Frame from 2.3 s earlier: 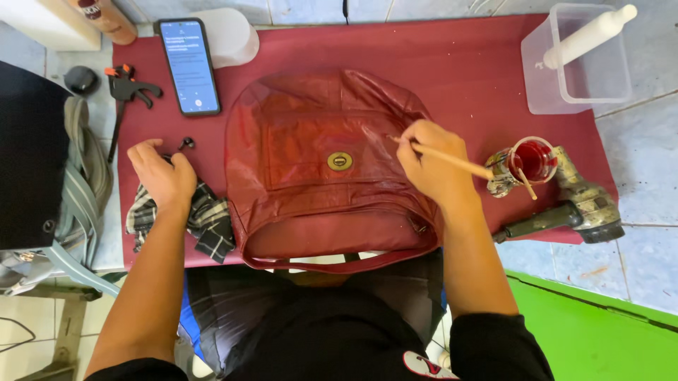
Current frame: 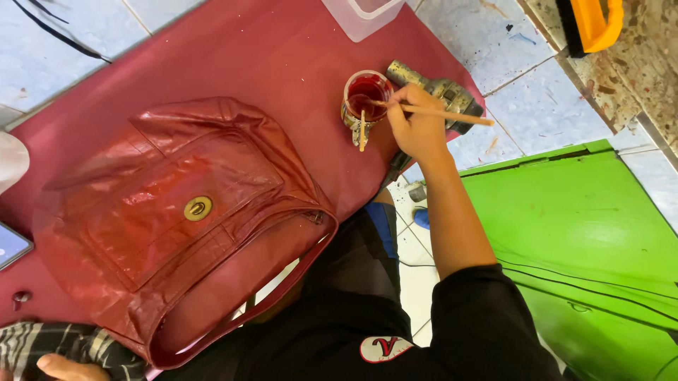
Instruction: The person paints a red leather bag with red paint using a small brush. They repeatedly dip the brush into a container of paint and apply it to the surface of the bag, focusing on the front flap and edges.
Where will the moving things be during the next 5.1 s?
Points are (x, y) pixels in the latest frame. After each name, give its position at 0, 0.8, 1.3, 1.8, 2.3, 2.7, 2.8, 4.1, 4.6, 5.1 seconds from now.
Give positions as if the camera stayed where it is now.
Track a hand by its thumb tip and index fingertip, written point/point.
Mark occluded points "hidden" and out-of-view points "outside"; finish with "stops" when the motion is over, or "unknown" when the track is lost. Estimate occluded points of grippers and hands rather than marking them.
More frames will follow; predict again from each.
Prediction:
small wooden-handled paintbrush: (429, 111) (413, 162) (407, 166) (415, 159) (476, 173) (271, 176) (247, 165) (235, 169) (228, 174) (217, 177)
right hand: (397, 103)/(394, 108) (395, 134)/(390, 132) (393, 136)/(390, 134) (404, 139)/(403, 139) (454, 151)/(452, 148) (229, 182)/(226, 185) (210, 177)/(209, 181) (199, 184)/(205, 190) (195, 187)/(199, 193) (185, 195)/(191, 200)

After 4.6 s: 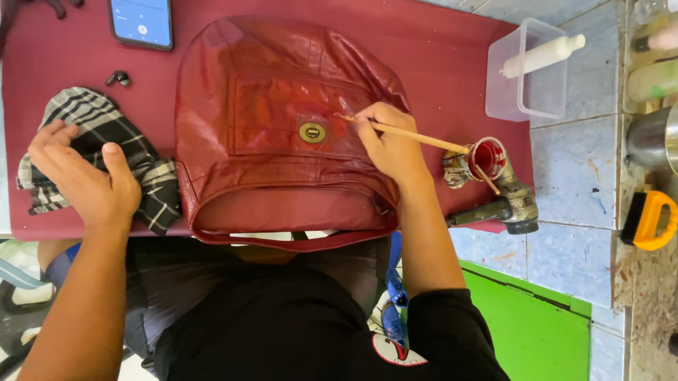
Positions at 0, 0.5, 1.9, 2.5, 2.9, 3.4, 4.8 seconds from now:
small wooden-handled paintbrush: (400, 132) (397, 129) (415, 169) (398, 195) (403, 189) (403, 170) (417, 163)
right hand: (367, 121)/(363, 127) (361, 121)/(358, 127) (372, 154)/(366, 159) (368, 168)/(361, 169) (373, 161)/(366, 161) (370, 147)/(362, 149) (381, 146)/(371, 148)

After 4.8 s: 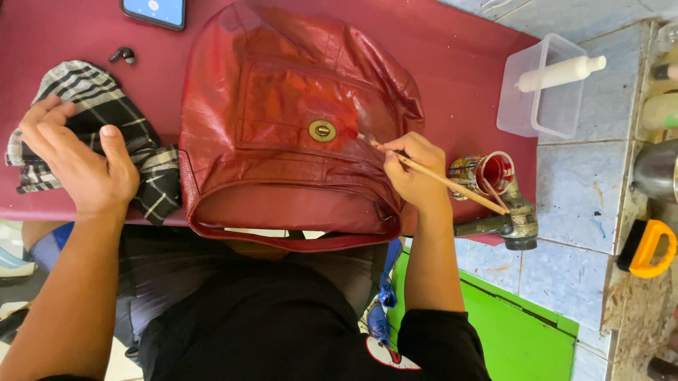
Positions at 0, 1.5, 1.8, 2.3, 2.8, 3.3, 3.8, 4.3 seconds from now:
small wooden-handled paintbrush: (430, 174) (421, 197) (426, 198) (426, 195) (418, 194) (412, 197) (416, 201) (428, 200)
right hand: (395, 153)/(385, 154) (387, 174)/(378, 172) (390, 174)/(381, 173) (392, 169)/(383, 167) (389, 171)/(380, 168) (377, 171)/(370, 172) (385, 172)/(376, 172) (398, 172)/(389, 169)

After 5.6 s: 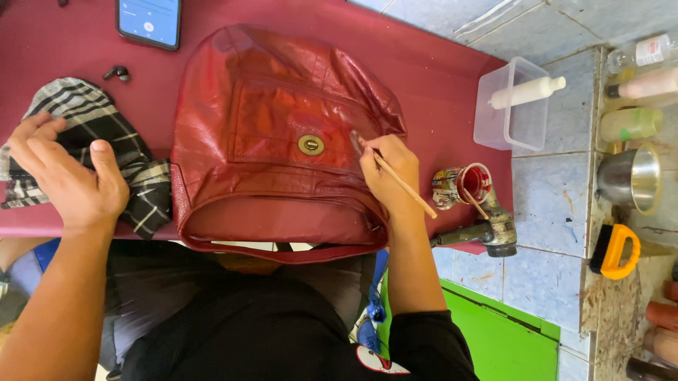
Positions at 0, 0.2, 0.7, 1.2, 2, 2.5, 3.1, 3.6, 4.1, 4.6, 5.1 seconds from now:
small wooden-handled paintbrush: (394, 175) (403, 178) (430, 184) (434, 198) (407, 209) (402, 210) (422, 205) (419, 192) (399, 160) (402, 152) (413, 123)
left hand: (96, 145)/(67, 124) (96, 144)/(67, 124) (98, 142)/(68, 125) (89, 167)/(51, 142) (114, 194)/(84, 173) (113, 195)/(84, 174) (110, 197)/(86, 175) (112, 196)/(83, 171) (109, 199)/(79, 175) stops
right hand: (373, 152)/(368, 152) (378, 156)/(373, 158) (391, 168)/(385, 173) (390, 180)/(383, 183) (372, 188)/(368, 189) (370, 189)/(365, 192) (388, 184)/(380, 179) (387, 161)/(381, 164) (376, 141)/(372, 144) (368, 136)/(367, 140) (381, 116)/(379, 122)

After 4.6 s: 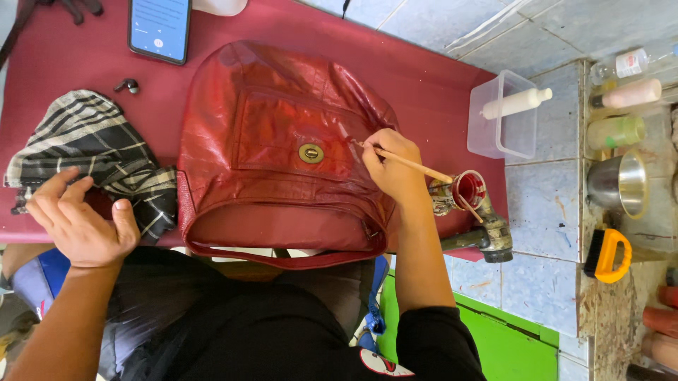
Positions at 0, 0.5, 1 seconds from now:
small wooden-handled paintbrush: (400, 160) (410, 132) (413, 132)
right hand: (368, 145)/(367, 148) (380, 126)/(378, 131) (382, 126)/(380, 132)

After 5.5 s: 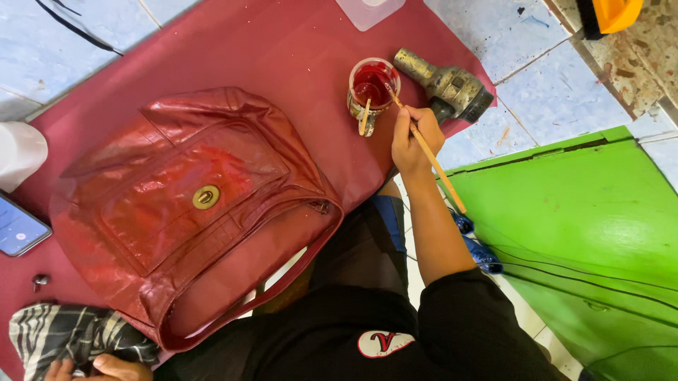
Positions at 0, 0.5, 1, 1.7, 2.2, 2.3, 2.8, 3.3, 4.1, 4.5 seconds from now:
small wooden-handled paintbrush: (421, 141) (417, 149) (472, 154) (277, 183) (252, 149) (254, 145) (243, 118) (243, 135) (270, 133) (289, 136)
right hand: (408, 112)/(405, 112) (405, 118)/(402, 117) (451, 122)/(447, 127) (233, 177)/(232, 180) (211, 153)/(211, 160) (220, 154)/(222, 161) (218, 145)/(223, 149) (205, 153)/(210, 157) (238, 161)/(238, 166) (254, 164)/(258, 169)

